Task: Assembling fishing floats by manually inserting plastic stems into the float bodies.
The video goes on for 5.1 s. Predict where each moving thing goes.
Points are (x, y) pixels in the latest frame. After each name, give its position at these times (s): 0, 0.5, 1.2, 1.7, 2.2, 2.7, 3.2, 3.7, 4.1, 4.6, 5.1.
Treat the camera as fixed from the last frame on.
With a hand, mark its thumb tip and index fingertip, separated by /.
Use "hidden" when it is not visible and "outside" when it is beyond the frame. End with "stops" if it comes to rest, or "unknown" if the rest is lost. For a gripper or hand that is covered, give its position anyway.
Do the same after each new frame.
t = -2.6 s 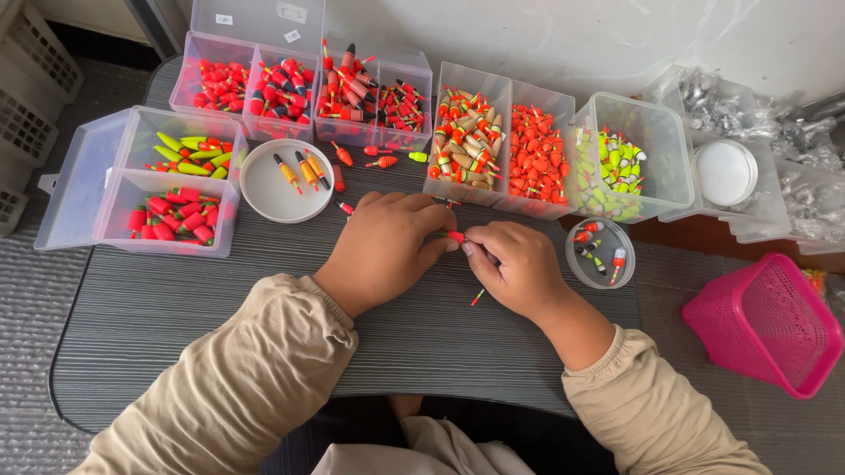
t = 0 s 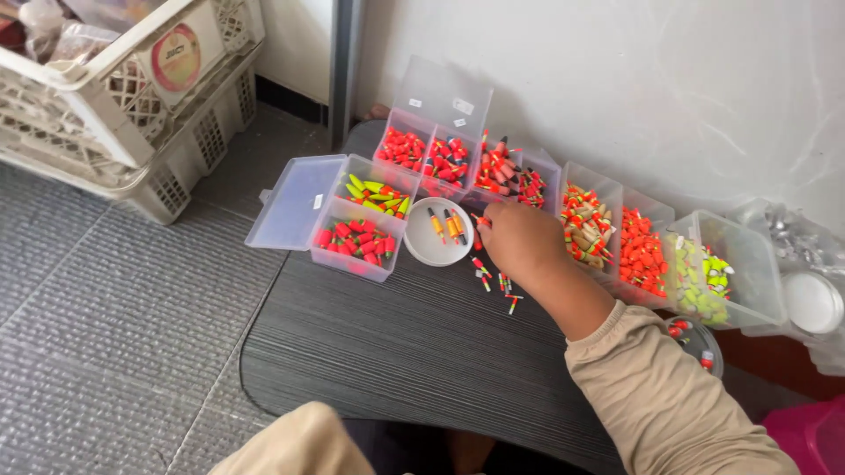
orange oval float: (483, 222) (566, 283) (577, 302) (583, 298) (588, 302) (590, 302) (589, 303) (591, 303) (617, 284) hidden hidden
orange oval float: (502, 231) (502, 231) (502, 231) (502, 231) (502, 231) (502, 231) (502, 231) (502, 231) (502, 231) (502, 231) (571, 312)
right hand: (480, 230)/(489, 227) (563, 292)/(570, 278) (570, 299)/(565, 296) (568, 305)/(575, 290) (567, 305)/(570, 295) (570, 309)/(576, 295) (571, 307)/(575, 297) (569, 309)/(576, 293) (596, 286)/(606, 272) (637, 264)/(659, 244) (574, 299)/(574, 293)

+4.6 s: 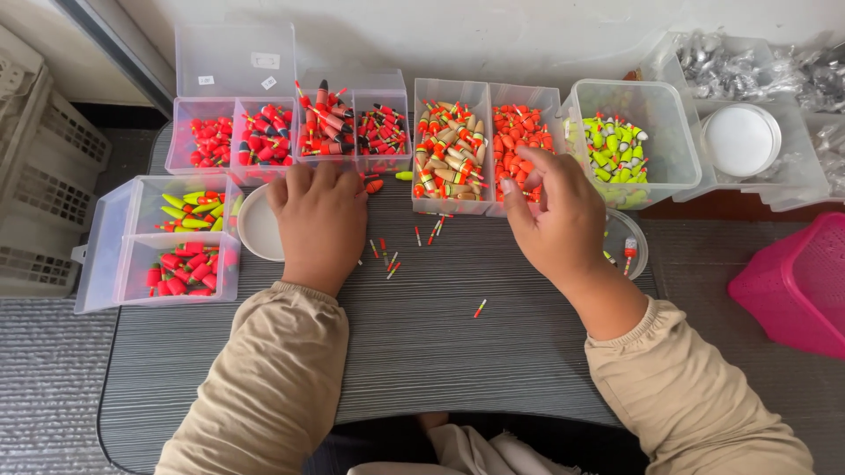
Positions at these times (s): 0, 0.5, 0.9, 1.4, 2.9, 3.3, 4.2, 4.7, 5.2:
orange oval float: (374, 186) (451, 259) (444, 256) (445, 254) (447, 252) (446, 250) hidden hidden hidden
small red oval float: (359, 178) (359, 178) (359, 178) (359, 178) (359, 178) (359, 178) (370, 180) (375, 208) (438, 259)
left hand: (360, 197)/(352, 190) (439, 261)/(435, 263) (429, 251)/(431, 257) (432, 250)/(430, 257) (434, 252)/(433, 255) (432, 251)/(432, 254) (362, 201)/(360, 181) (364, 213)/(366, 208) (439, 268)/(433, 249)
right hand: (510, 180)/(522, 150) (450, 245)/(444, 239) (440, 259)/(448, 250) (441, 260)/(441, 241) (441, 261)/(443, 234) (444, 256)/(442, 235) (528, 171)/(548, 130) (513, 193)/(516, 163) (450, 258)/(447, 252)

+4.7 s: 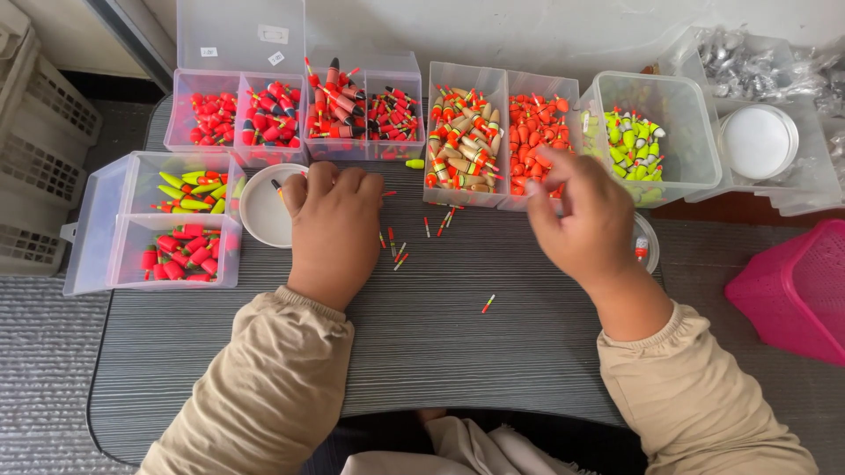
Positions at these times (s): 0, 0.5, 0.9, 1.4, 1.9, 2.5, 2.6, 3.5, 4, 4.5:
small red oval float: (383, 195) (449, 251) (452, 252) (456, 249) (452, 250) (453, 249) (452, 249) hidden hidden hidden
left hand: (371, 201)/(374, 195) (450, 261)/(444, 240) (450, 253)/(443, 249) (451, 252)/(441, 250) (450, 254)/(443, 251) (449, 251)/(442, 251) (448, 252)/(442, 248) (184, 139)/(175, 110) (352, 168)/(356, 148) (401, 178)/(405, 169)
right hand: (530, 186)/(536, 154) (461, 251)/(457, 244) (461, 253)/(459, 249) (461, 252)/(457, 247) (460, 252)/(457, 249) (460, 252)/(456, 249) (460, 253)/(456, 249) (457, 244)/(455, 235) (459, 247)/(455, 237) (456, 252)/(451, 243)

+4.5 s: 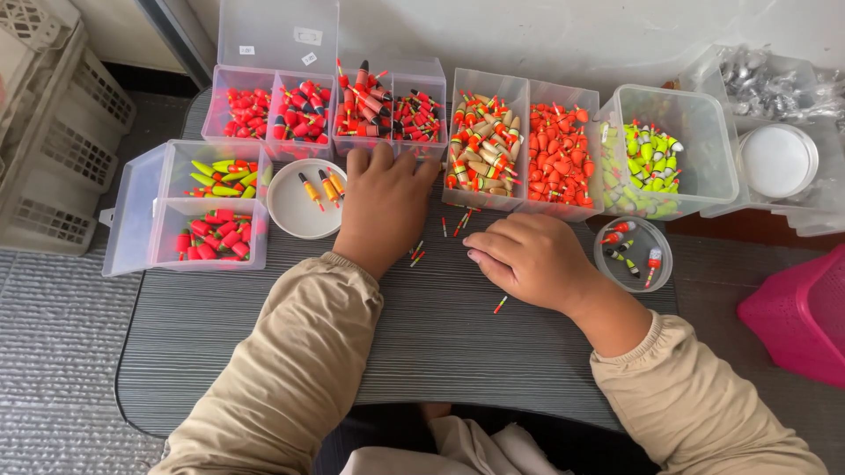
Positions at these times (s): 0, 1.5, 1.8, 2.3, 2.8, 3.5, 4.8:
neon yellow float: hidden (452, 313) (446, 287) (441, 285) (441, 285) (436, 273) (433, 258)
thin striped plastic stem: (458, 227) (471, 229) (466, 273) (461, 285) (460, 284) (452, 277) hidden
left hand: (422, 177)/(426, 169) (447, 318)/(466, 314) (441, 291)/(467, 297) (440, 286)/(465, 299) (441, 285)/(468, 299) (435, 275)/(456, 288) (439, 269)/(444, 257)
right hand: (472, 252)/(468, 243) (474, 227)/(458, 213) (475, 263)/(468, 261) (473, 275)/(466, 277) (474, 275)/(467, 278) (459, 275)/(458, 275) (458, 258)/(452, 261)

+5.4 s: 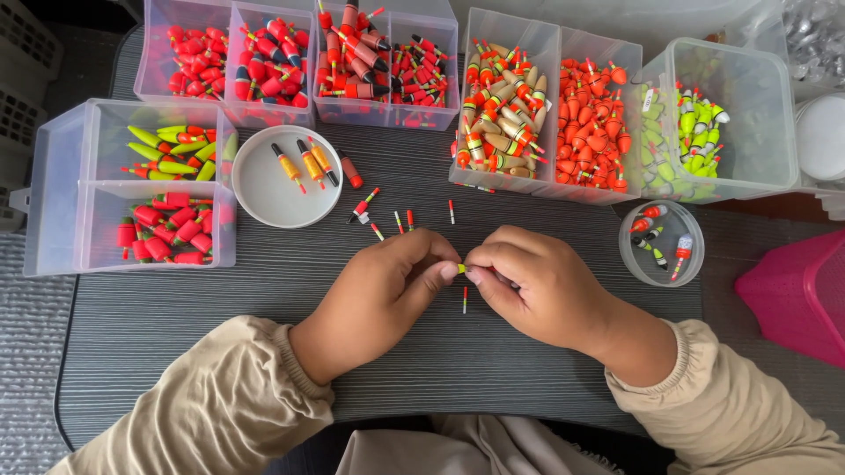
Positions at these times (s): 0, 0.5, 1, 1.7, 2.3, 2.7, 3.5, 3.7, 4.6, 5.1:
slim red and black float: (360, 207) (368, 200) (410, 221) (448, 256) (449, 269) (448, 265) hidden hidden hidden hidden
salmon float with orange top: (351, 172) (351, 172) (351, 172) (351, 172) (351, 172) (351, 172) (351, 172) (351, 172) (362, 163) (373, 163)
left hand: (454, 271)/(456, 257) (379, 222)/(356, 207) (399, 215)/(389, 223) (423, 260)/(439, 244) (448, 271)/(437, 265) (447, 272)/(437, 262) (316, 181)/(313, 144) (251, 162)/(261, 142) (344, 207)/(322, 172) (330, 230)/(313, 166)
right hand: (473, 266)/(464, 264) (712, 163)/(710, 166) (531, 235)/(528, 217) (466, 256)/(462, 256) (465, 268)/(464, 266) (464, 265)/(463, 263) (470, 154)/(471, 146) (365, 179)/(374, 140) (365, 167)/(359, 159) (391, 166)/(380, 156)

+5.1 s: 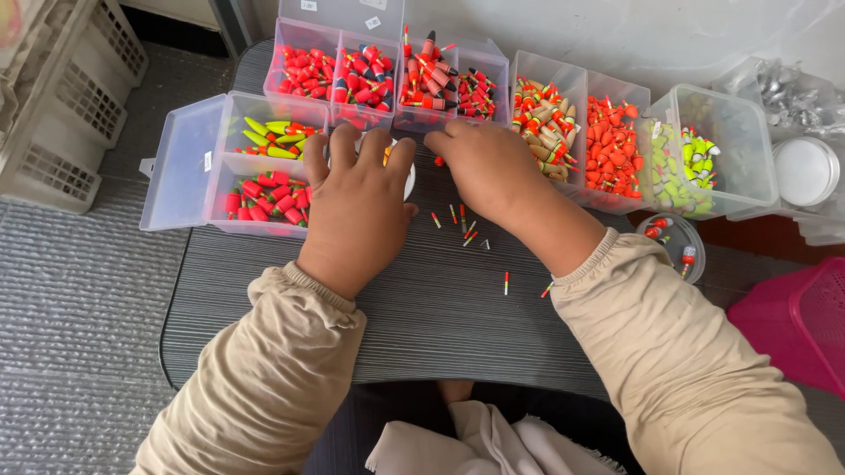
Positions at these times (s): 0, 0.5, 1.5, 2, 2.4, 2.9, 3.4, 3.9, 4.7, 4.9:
salmon float with orange top: (438, 161) (441, 181) (444, 175) (545, 305) (533, 276) (530, 279) (526, 280) (520, 278) (523, 268) (522, 267)
thin striped plastic stem: hidden hidden hidden (598, 222) (555, 276) (544, 276) (540, 274) (538, 276) hidden hidden
left hand: (400, 213)/(402, 153) (425, 178)/(425, 174) (432, 186)/(432, 187) (541, 302)/(538, 316) (534, 274)/(544, 290) (529, 273)/(539, 297) (524, 273)/(527, 306) (528, 282)/(530, 287) (524, 268)/(521, 260) (522, 264)/(515, 260)
right hand: (453, 165)/(444, 156) (452, 186)/(440, 168) (477, 207)/(481, 203) (603, 226)/(606, 216) (564, 272)/(563, 272) (554, 274)/(550, 270) (552, 273)/(543, 271) (547, 273)/(544, 273) (539, 272)/(535, 276) (537, 269)/(534, 271)

